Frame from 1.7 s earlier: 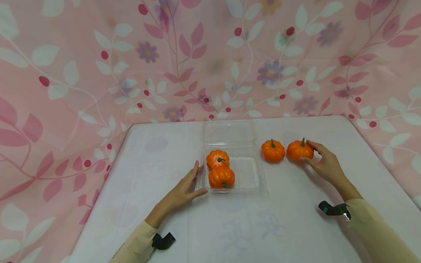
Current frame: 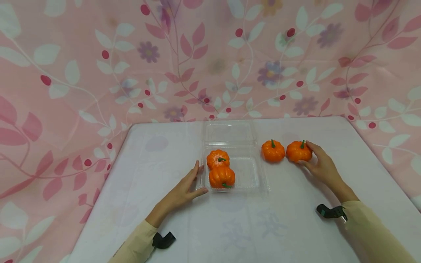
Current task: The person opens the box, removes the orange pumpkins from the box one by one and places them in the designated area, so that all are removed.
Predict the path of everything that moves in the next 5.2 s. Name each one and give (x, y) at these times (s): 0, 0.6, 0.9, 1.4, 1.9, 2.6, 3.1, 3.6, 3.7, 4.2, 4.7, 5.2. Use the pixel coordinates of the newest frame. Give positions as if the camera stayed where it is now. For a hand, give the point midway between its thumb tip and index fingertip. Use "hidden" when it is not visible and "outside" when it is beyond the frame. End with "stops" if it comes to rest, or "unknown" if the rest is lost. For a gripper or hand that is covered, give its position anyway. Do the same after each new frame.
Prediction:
right hand: (302, 153) (305, 151) (304, 147) (292, 145) (264, 149) (232, 164) (221, 171) (219, 170) (220, 167) (222, 159) stops

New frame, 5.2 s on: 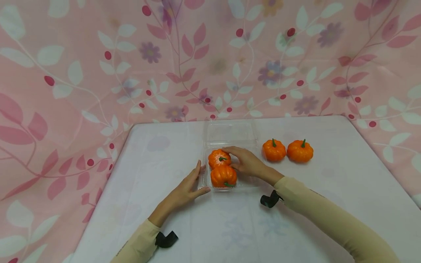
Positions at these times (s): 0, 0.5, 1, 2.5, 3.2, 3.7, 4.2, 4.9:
small orange pumpkin: (220, 159) (220, 159) (220, 159) (224, 154) (230, 153) (234, 152) (244, 147) (268, 148)
right hand: (223, 159) (223, 159) (222, 160) (227, 154) (234, 153) (237, 152) (249, 148) (274, 149)

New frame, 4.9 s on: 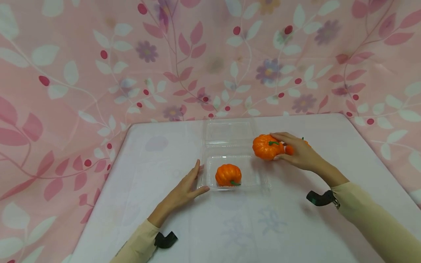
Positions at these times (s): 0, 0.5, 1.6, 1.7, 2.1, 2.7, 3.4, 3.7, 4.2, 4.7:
small orange pumpkin: (266, 147) (279, 154) (285, 173) stops
right hand: (273, 148) (286, 156) (292, 174) (291, 175) (290, 178) (289, 178) (288, 178) (288, 178) (291, 173) (285, 163)

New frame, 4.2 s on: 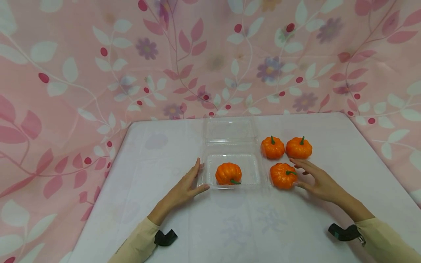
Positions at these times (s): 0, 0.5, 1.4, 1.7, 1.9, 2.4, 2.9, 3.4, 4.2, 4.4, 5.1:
right hand: (291, 173) (286, 162) (228, 168) (224, 172) (222, 172) (221, 172) (222, 176) (223, 172) stops

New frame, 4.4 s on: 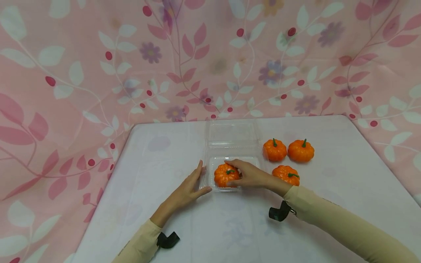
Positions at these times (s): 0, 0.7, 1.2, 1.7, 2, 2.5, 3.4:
small orange pumpkin: (226, 175) (227, 175) (231, 171) (245, 162) (265, 152) (309, 155) (316, 179)
right hand: (225, 174) (226, 175) (230, 170) (246, 159) (267, 149) (313, 153) (320, 176)

